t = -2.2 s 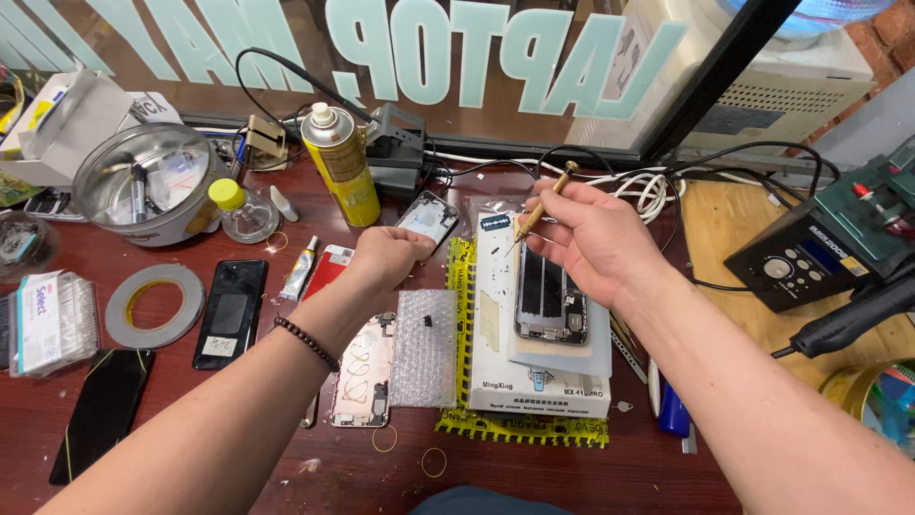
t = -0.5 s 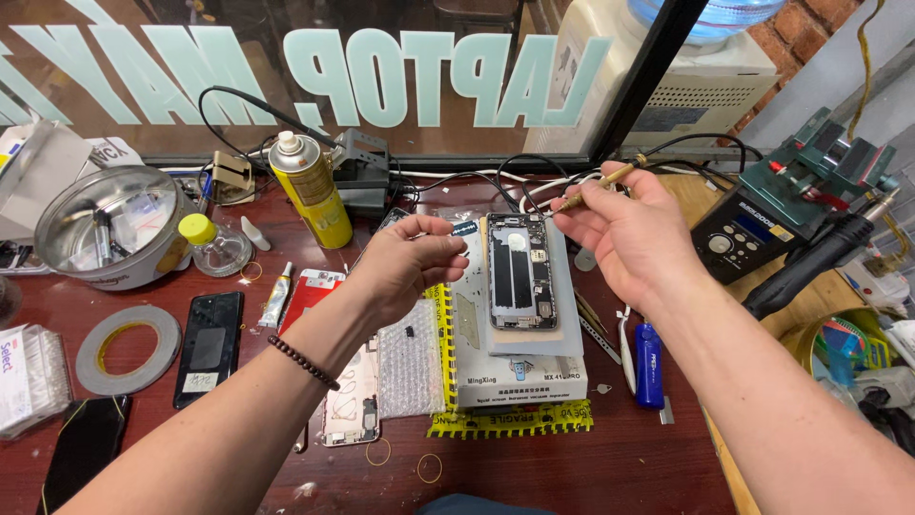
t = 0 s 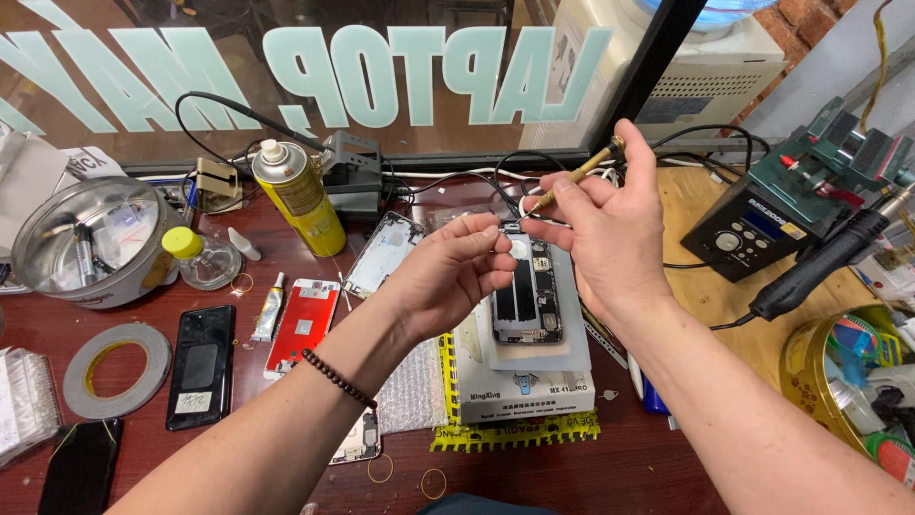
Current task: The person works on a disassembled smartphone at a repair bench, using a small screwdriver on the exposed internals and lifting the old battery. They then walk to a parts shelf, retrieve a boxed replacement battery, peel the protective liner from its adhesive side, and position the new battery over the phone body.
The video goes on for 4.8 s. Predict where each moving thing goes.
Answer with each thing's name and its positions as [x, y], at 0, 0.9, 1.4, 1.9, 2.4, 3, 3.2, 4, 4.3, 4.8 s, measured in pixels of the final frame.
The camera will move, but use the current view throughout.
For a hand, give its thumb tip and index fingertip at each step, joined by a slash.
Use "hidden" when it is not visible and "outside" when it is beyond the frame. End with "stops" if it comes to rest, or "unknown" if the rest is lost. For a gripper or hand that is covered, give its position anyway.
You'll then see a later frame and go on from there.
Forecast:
gold precision screwdriver: [575, 176] [566, 163] [568, 165] [521, 193] [504, 202] [490, 216] [488, 220] hidden hidden hidden
left hand: [489, 229]/[494, 223] [505, 212]/[509, 207] [476, 229]/[465, 229] [484, 235]/[466, 236] [474, 245]/[453, 241] [463, 258]/[442, 253] [463, 260]/[441, 254] [471, 241]/[453, 230] [478, 238]/[459, 229] [480, 237]/[460, 230]
right hand: [562, 180]/[618, 124] [550, 174]/[599, 108] [552, 175]/[606, 109] [510, 201]/[546, 145] [493, 215]/[524, 157] [479, 230]/[511, 167] [475, 236]/[506, 171] [463, 206]/[472, 195] [477, 203]/[478, 191] [481, 205]/[473, 190]

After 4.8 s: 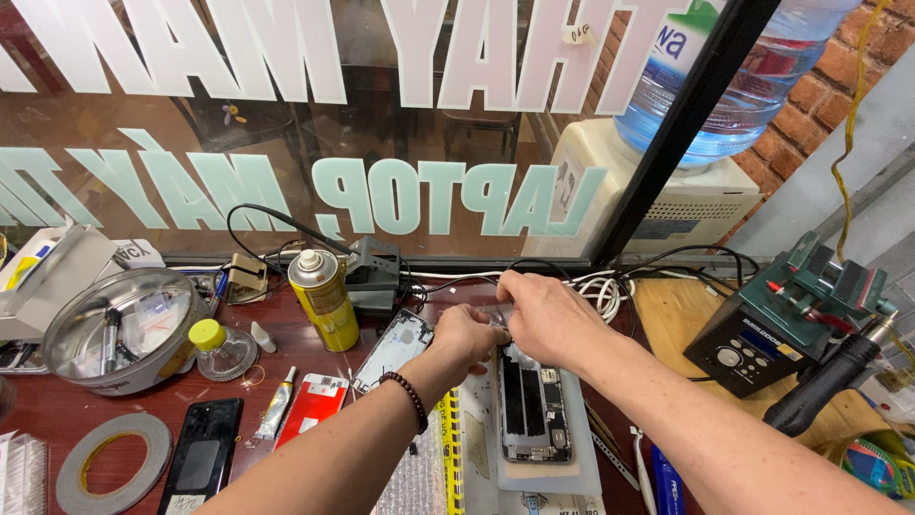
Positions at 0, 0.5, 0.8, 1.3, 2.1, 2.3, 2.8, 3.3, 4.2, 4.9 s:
gold precision screwdriver: hidden hidden [514, 320] [558, 300] [594, 389] [605, 392] [620, 395] [610, 380] [595, 337] [595, 340]
left hand: [510, 338]/[489, 330] [507, 341]/[490, 331] [497, 349]/[490, 329] [500, 346]/[490, 331] [516, 444]/[526, 437] [523, 447]/[527, 448] [531, 406]/[528, 415] [510, 383]/[512, 370] [516, 354]/[527, 347] [521, 359]/[529, 347]
right hand: [518, 310]/[509, 296] [519, 315]/[506, 302] [528, 322]/[513, 301] [557, 301]/[563, 272] [589, 386]/[599, 347] [600, 390]/[611, 349] [622, 389]/[633, 349] [614, 372]/[625, 335] [594, 328]/[613, 289] [595, 331]/[614, 293]

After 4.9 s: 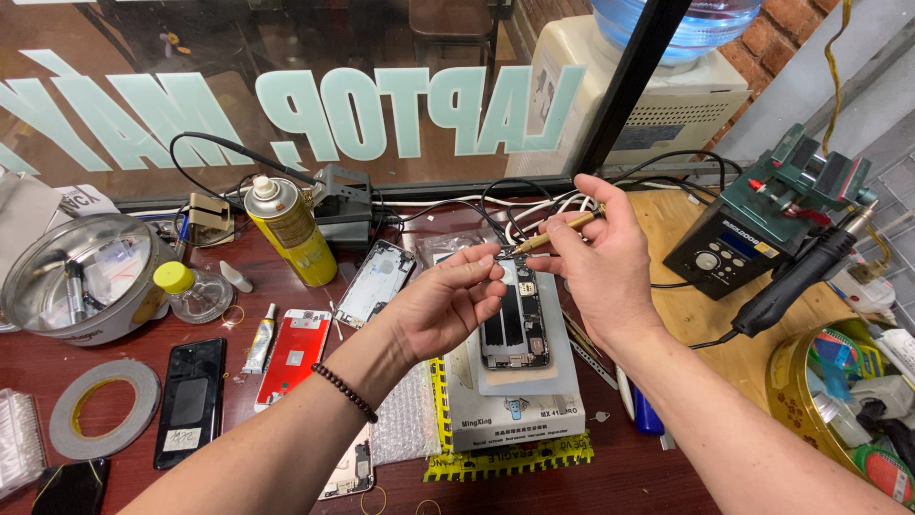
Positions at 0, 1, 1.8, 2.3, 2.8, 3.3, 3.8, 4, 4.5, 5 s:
gold precision screwdriver: [555, 232] [538, 237] [502, 218] [502, 219] [483, 219] [483, 208] [481, 211] stops
left hand: [483, 260]/[493, 248] [472, 250]/[479, 256] [471, 253]/[464, 240] [472, 253]/[468, 240] [475, 252]/[473, 238] stops
right hand: [554, 221]/[575, 181] [537, 231]/[553, 187] [502, 214]/[500, 175] [502, 215]/[499, 176] [479, 218]/[479, 195] [483, 212]/[477, 189] [476, 210]/[482, 193] [479, 208]/[481, 192] [480, 207]/[483, 199] [477, 211]/[492, 196]

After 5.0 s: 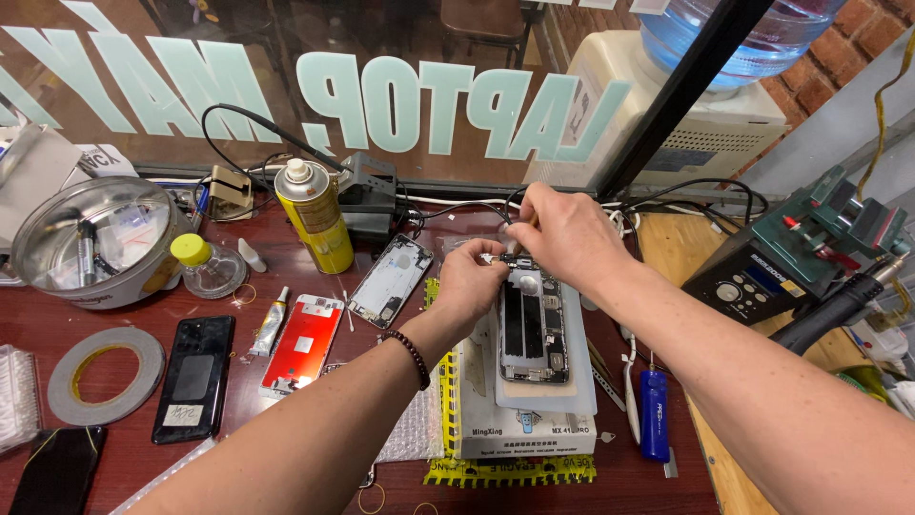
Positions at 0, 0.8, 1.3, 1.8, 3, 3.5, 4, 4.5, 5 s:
gold precision screwdriver: [518, 236] [563, 238] [600, 306] [602, 323] [607, 262] [604, 266] [596, 275] [587, 280] [561, 249]
left hand: [506, 269]/[505, 255] [516, 274]/[503, 256] [521, 338]/[513, 339] [526, 378]/[524, 378] [514, 283]/[519, 272] [516, 286]/[524, 275] [521, 303]/[526, 294] [522, 289]/[527, 286] [502, 289]/[497, 262]
right hand: [514, 229]/[532, 215] [556, 232]/[565, 220] [592, 296]/[597, 279] [599, 316]/[602, 296] [605, 253]/[617, 223] [600, 256]/[611, 226] [590, 269]/[596, 233] [589, 271]/[592, 246] [558, 249]/[560, 217]

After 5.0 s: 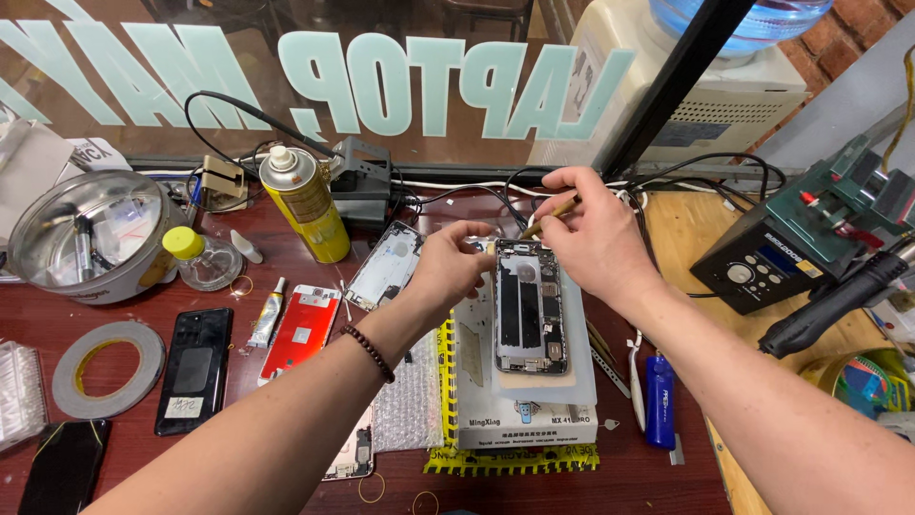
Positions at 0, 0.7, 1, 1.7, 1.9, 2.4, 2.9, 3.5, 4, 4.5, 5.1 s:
gold precision screwdriver: [550, 219] [536, 222] [521, 222] [495, 226] [496, 225] [500, 225] [505, 222] [605, 305] [642, 342] [639, 322] [592, 291]
left hand: [495, 262]/[492, 236] [497, 260]/[498, 238] [496, 262]/[499, 241] [492, 265]/[493, 246] [491, 265]/[493, 245] [490, 266]/[492, 247] [490, 268]/[489, 247] [500, 368]/[501, 368] [521, 376]/[510, 374] [362, 341]/[363, 334] [359, 335]/[362, 333]
right hand: [547, 219]/[549, 187] [535, 223]/[532, 190] [518, 222]/[514, 197] [490, 226]/[498, 206] [491, 228]/[493, 202] [499, 224]/[501, 206] [505, 218]/[501, 190] [613, 294]/[616, 261] [656, 335]/[654, 300] [644, 328]/[626, 321] [577, 293]/[565, 297]

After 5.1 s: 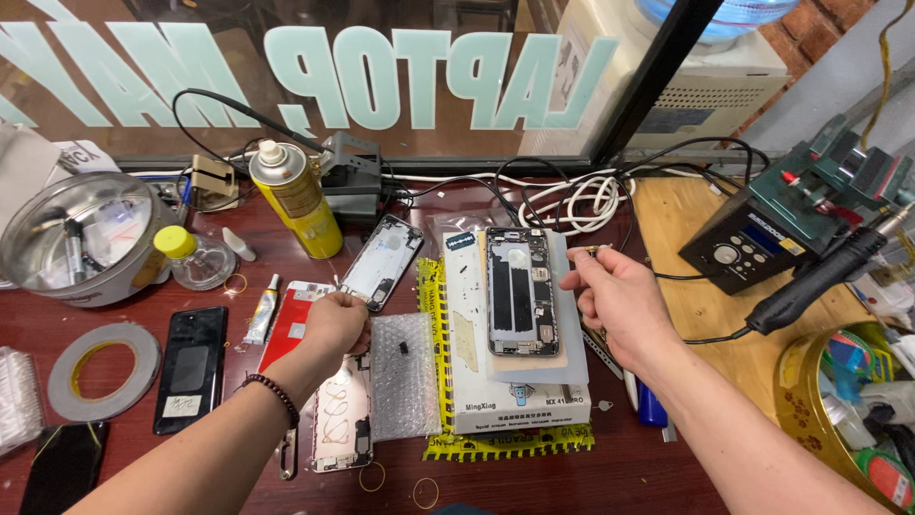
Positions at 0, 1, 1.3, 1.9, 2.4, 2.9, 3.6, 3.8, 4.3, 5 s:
gold precision screwdriver: [592, 253] [570, 272] [574, 267] [571, 271] [571, 275] [574, 275] [565, 274] [567, 273] [569, 275] [571, 281]
left hand: [364, 312]/[366, 310] [492, 293]/[485, 286] [494, 291]/[487, 283] [509, 233]/[499, 216] [512, 236]/[502, 217] [511, 238]/[503, 221] [493, 276]/[483, 255] [494, 275]/[482, 251] [494, 277]/[482, 255] [493, 282]/[481, 259]
right hand: [578, 256]/[566, 261] [547, 278]/[549, 282] [550, 273]/[553, 276] [546, 277]/[548, 279] [547, 281]/[549, 284] [550, 282]/[552, 285] [547, 280]/[548, 280] [545, 279]/[547, 281] stops

